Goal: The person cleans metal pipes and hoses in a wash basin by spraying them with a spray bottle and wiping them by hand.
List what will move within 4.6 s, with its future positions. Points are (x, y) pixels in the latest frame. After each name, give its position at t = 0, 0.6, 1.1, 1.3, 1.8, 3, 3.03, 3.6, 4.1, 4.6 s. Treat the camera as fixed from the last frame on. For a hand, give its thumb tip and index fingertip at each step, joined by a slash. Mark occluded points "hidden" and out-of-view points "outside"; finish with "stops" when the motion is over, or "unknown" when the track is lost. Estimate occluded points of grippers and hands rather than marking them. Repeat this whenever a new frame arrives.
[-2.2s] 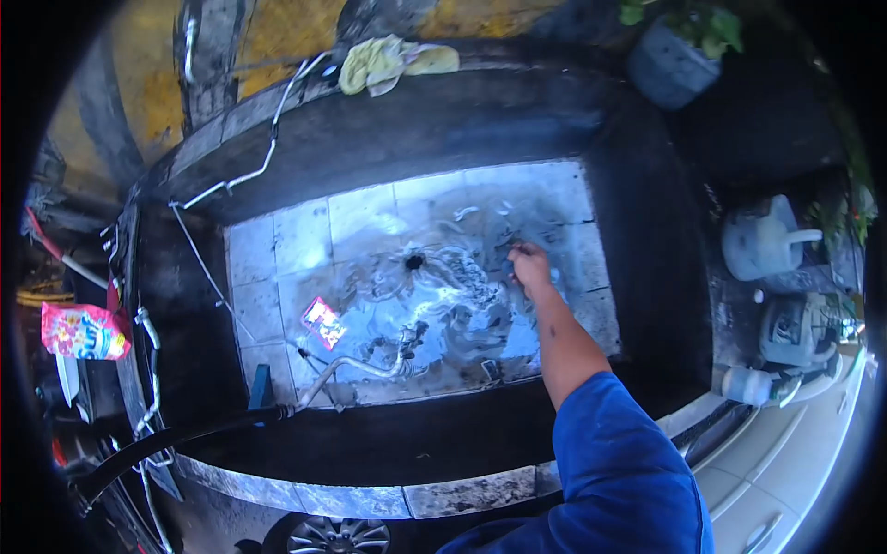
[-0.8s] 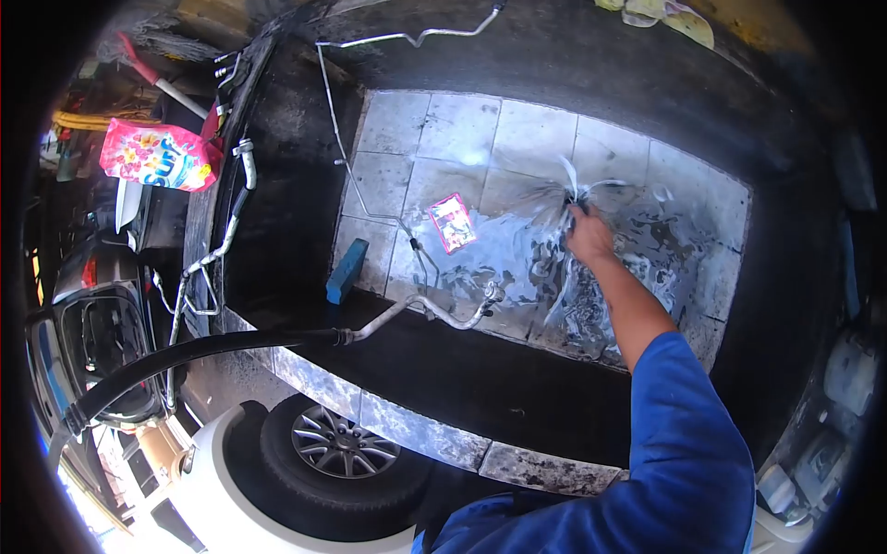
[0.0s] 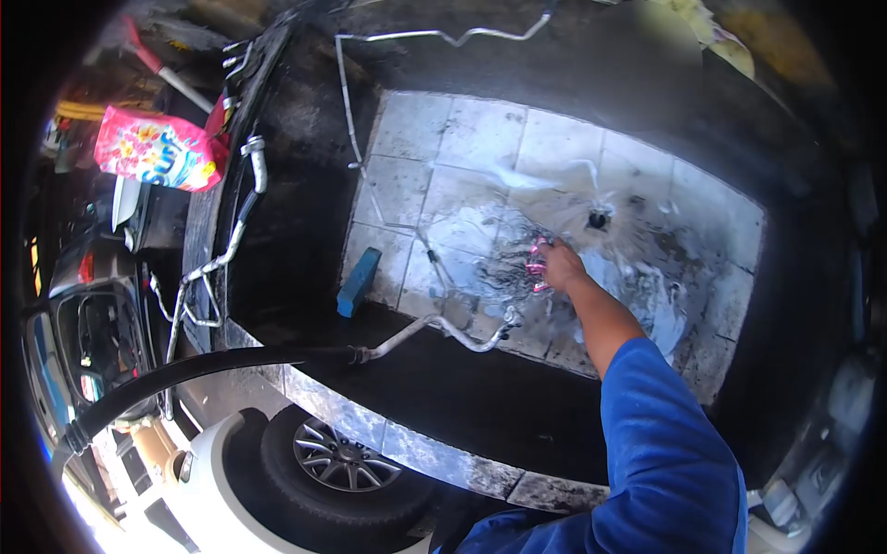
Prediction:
small pink sachet: (539, 265) (826, 308) (857, 321) stops
long black hose with metal pipe ends: (222, 360) (257, 295) (233, 321) (222, 337) hidden outside hidden outside (610, 369) (686, 467)
left hand: (368, 483)/(377, 478) (361, 438)/(370, 429) (136, 468)/(144, 440) unknown
right hand: (546, 269)/(541, 251) (835, 337)/(837, 325) (805, 376)/(816, 363) (710, 404)/(717, 376) (679, 410)/(697, 382) (780, 542)/(793, 531) unknown

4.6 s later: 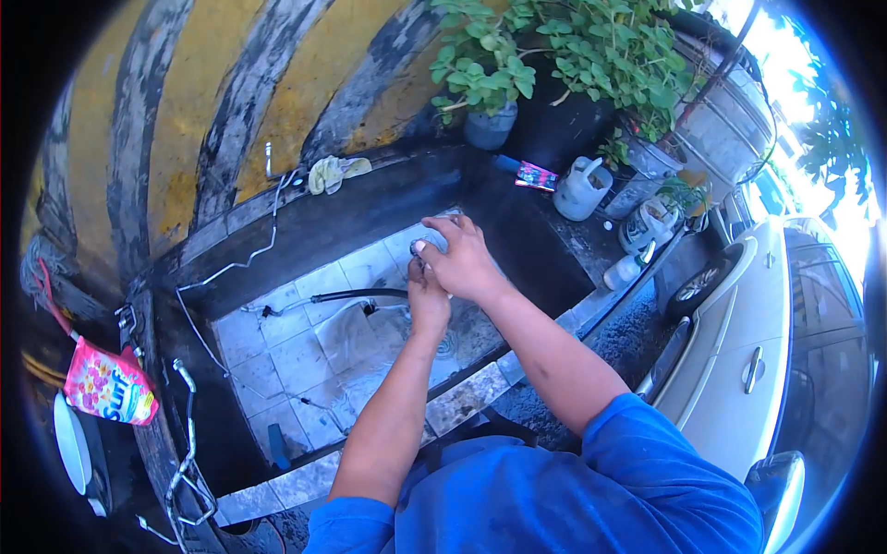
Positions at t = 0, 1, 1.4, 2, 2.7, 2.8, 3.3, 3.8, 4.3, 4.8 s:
long black hose with metal pipe ends: (374, 292) (429, 277) (424, 285) (380, 304) (364, 310) (368, 301) (364, 293) (350, 294) (334, 303) (349, 290)
white spray bottle with green nozzle: (625, 271) (573, 281) (511, 297) (517, 290) (478, 317) (470, 309) (460, 292) (483, 279) (468, 288) (469, 289)
left hand: (427, 256)/(437, 254) (470, 229)/(470, 235) (471, 232)/(468, 235) (447, 227)/(455, 237) (414, 212)/(444, 213) (411, 205)/(443, 208) (432, 217)/(452, 227) (422, 197)/(426, 184) (406, 210)/(400, 191) (376, 198)/(397, 189)
right hand: (429, 248)/(439, 224) (576, 274)/(570, 253) (529, 301)/(517, 274) (531, 298)/(522, 268) (472, 313)/(464, 281) (463, 307)/(454, 273) (453, 288)/(441, 258) (473, 274)/(463, 236) (457, 285)/(443, 247) (461, 290)/(447, 251)

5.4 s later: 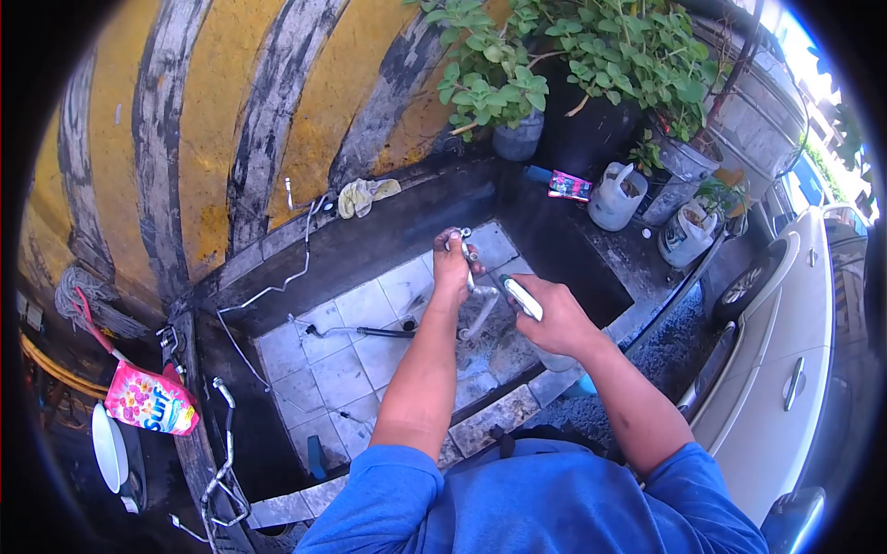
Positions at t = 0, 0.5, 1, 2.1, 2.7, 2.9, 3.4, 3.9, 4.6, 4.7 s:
long black hose with metal pipe ends: (394, 332) (427, 325) (461, 292) (476, 293) (460, 308) (498, 291) (451, 301) (435, 306) (434, 312) (429, 312)
white spray bottle with green nozzle: (536, 317) (573, 309) (587, 292) (594, 312) (596, 309) (577, 308) (487, 363) (460, 386) (463, 351) (486, 321)
left hand: (456, 231)/(458, 231) (495, 246)/(500, 253) (519, 260)/(515, 260) (512, 259)/(513, 260) (485, 249)/(478, 265) (491, 260)/(470, 278) (369, 395)/(378, 389) (343, 421)/(353, 411) (443, 394)/(449, 396) (461, 371)/(468, 373)
right hand: (524, 318)/(512, 282) (562, 307)/(549, 280) (587, 296)/(572, 275) (594, 316)/(581, 297) (594, 315)/(573, 296) (576, 314)/(550, 294) (490, 371)/(452, 373) (463, 395)/(427, 402) (460, 358)/(428, 350) (485, 329)/(455, 317)

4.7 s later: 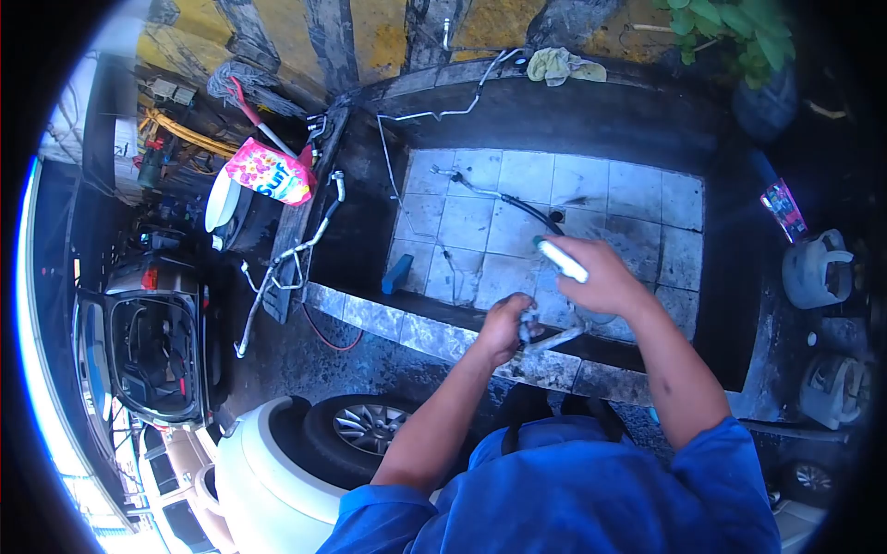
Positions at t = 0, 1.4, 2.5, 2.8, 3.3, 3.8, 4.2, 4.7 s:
long black hose with metal pipe ends: (543, 220) (547, 220) (429, 158) (435, 158) (434, 159) (438, 165) stops
white spray bottle with green nozzle: (574, 274) (528, 278) (391, 218) (397, 218) (394, 223) stops
left hand: (529, 299)/(535, 305) (422, 238)/(425, 240) (393, 148)/(394, 152) (396, 147)/(400, 147) (398, 160)/(403, 162) stops
right hand: (565, 281)/(548, 244) (531, 279)/(542, 243) (381, 223)/(392, 196) (384, 213)/(397, 189) (383, 215)/(394, 192) (387, 217)/(396, 193) (384, 223)/(400, 188) (382, 222)/(395, 190)

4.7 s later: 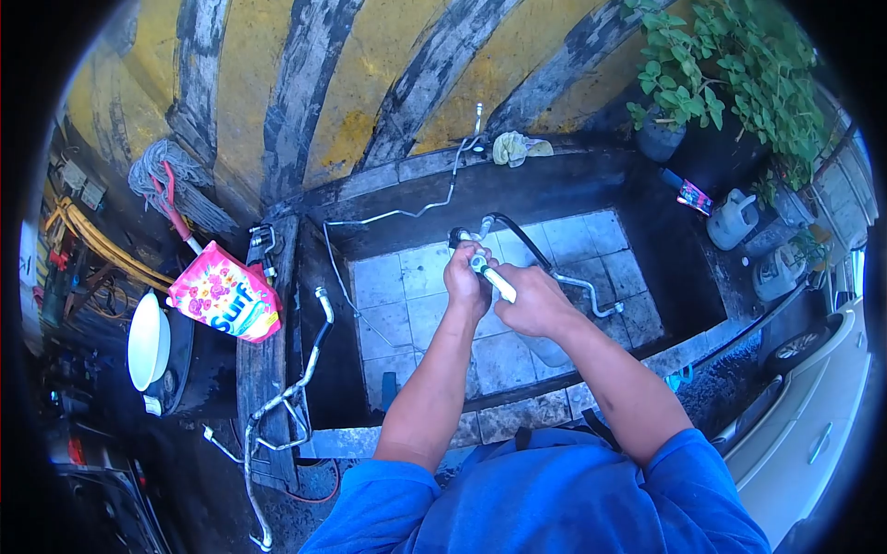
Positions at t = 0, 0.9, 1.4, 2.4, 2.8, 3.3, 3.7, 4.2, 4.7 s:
long black hose with metal pipe ends: (527, 241) (531, 237) (531, 238) (529, 227) (523, 241) (544, 215) (574, 239) (553, 271) (487, 297)
white spray bottle with green nozzle: (520, 305) (514, 310) (510, 310) (517, 358) (525, 362) (669, 339) (715, 329) (734, 320) (742, 319)
left hand: (470, 247)/(477, 249) (472, 253)/(475, 252) (471, 256)/(475, 250) (462, 303)/(454, 312) (431, 258)/(444, 269) (459, 205)/(456, 206) (586, 161)/(553, 166) (457, 58)/(465, 69) (395, 244)/(379, 240)
right hand: (504, 303)/(495, 270) (511, 312)/(504, 281) (509, 312)/(499, 277) (517, 366)/(504, 343) (526, 366)/(513, 339) (665, 328)/(661, 305) (715, 315)/(715, 292) (738, 307)/(738, 288) (748, 307)/(750, 290)

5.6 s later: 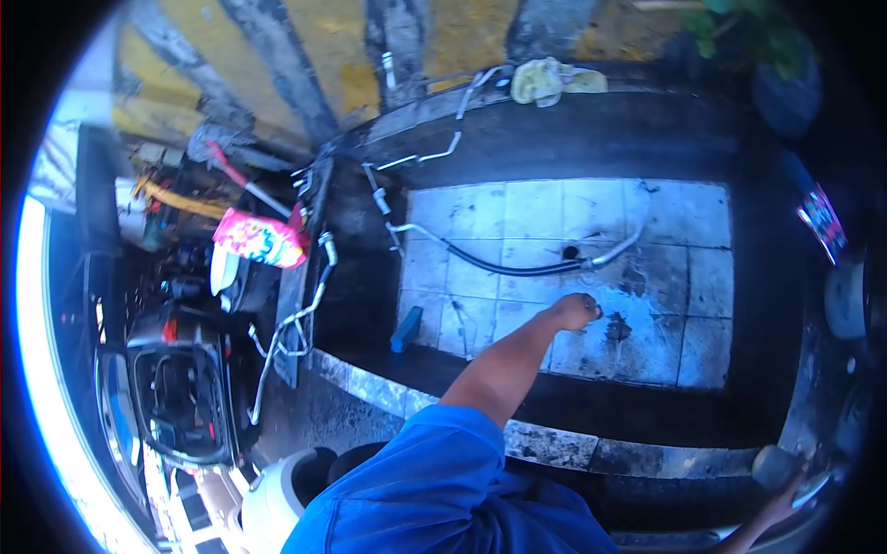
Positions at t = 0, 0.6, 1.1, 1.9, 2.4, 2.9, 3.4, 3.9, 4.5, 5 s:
white spray bottle with green nozzle: (786, 475) (767, 431) (564, 478) (529, 483) (588, 530) (456, 461) (429, 445) (431, 439) (414, 429) (419, 422)
branched silver pipe assembly: (292, 320) (292, 320) (299, 317) (218, 326) (351, 310) (511, 328) (478, 330) (485, 331) (497, 329) (501, 326)
left hand: (596, 309)/(590, 304) (383, 302)/(379, 297) (328, 233)/(326, 234) (97, 339)/(108, 324) (226, 315)/(240, 322) (385, 320)/(423, 350) (380, 339)/(424, 365) (381, 319)/(419, 346) (382, 349)/(413, 367) (388, 345)/(417, 363)
right hand: (800, 473)/(817, 468) (785, 419)/(816, 404) (570, 471)/(614, 440) (530, 478)/(563, 439) (593, 525)/(625, 494) (449, 460)/(441, 418) (419, 451)/(425, 428) (421, 449)/(429, 421) (407, 441)/(414, 419) (413, 435)/(420, 415)

